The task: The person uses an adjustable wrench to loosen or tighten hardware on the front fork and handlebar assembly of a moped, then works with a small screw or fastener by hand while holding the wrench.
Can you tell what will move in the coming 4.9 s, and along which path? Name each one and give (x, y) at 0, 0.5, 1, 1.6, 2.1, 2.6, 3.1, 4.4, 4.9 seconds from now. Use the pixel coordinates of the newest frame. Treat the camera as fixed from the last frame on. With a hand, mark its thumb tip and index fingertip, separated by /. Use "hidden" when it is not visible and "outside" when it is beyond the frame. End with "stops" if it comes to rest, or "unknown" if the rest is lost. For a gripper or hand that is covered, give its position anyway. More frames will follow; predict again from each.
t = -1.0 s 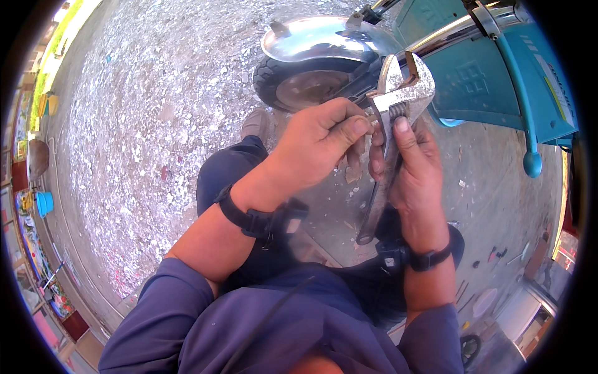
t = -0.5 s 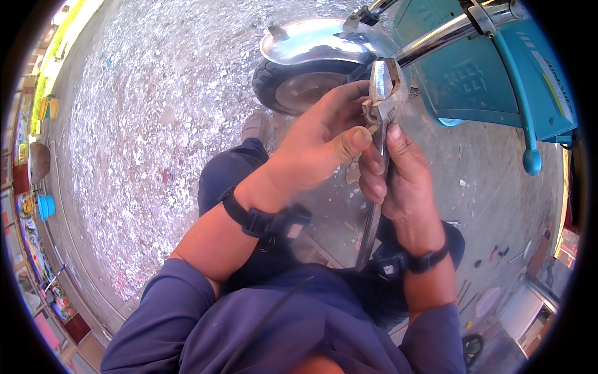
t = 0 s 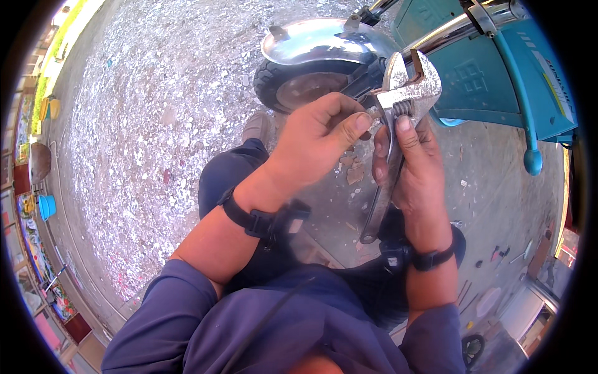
silver adjustable wrench: (395, 131) (389, 132) (387, 130) (386, 133) (366, 140) (361, 143) (367, 141) (387, 136) (382, 136)
left hand: (363, 119)/(364, 113) (361, 123)/(365, 130) (367, 127)/(364, 125) (356, 114)/(351, 119) (355, 89)/(347, 105) (347, 92)/(351, 96) (342, 91)/(343, 104) (364, 121)/(364, 145) (361, 135)/(355, 137)
right hand: (404, 115)/(388, 111) (398, 114)/(384, 110) (396, 112)/(380, 111) (396, 109)/(377, 111) (373, 123)/(357, 117) (364, 127)/(353, 120) (369, 121)/(359, 118) (397, 112)/(381, 110) (388, 112)/(376, 114)

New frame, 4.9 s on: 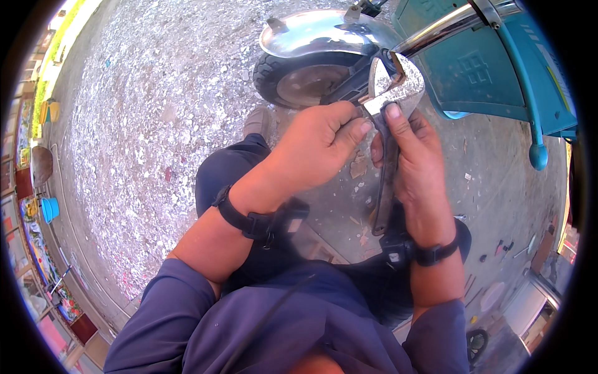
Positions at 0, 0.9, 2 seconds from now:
silver adjustable wrench: (387, 129) (390, 128) (482, 175)
left hand: (364, 127)/(359, 130) (366, 119)/(368, 134) (308, 94)/(306, 110)
right hand: (392, 104)/(380, 106) (396, 102)/(386, 103) (519, 142)/(502, 125)

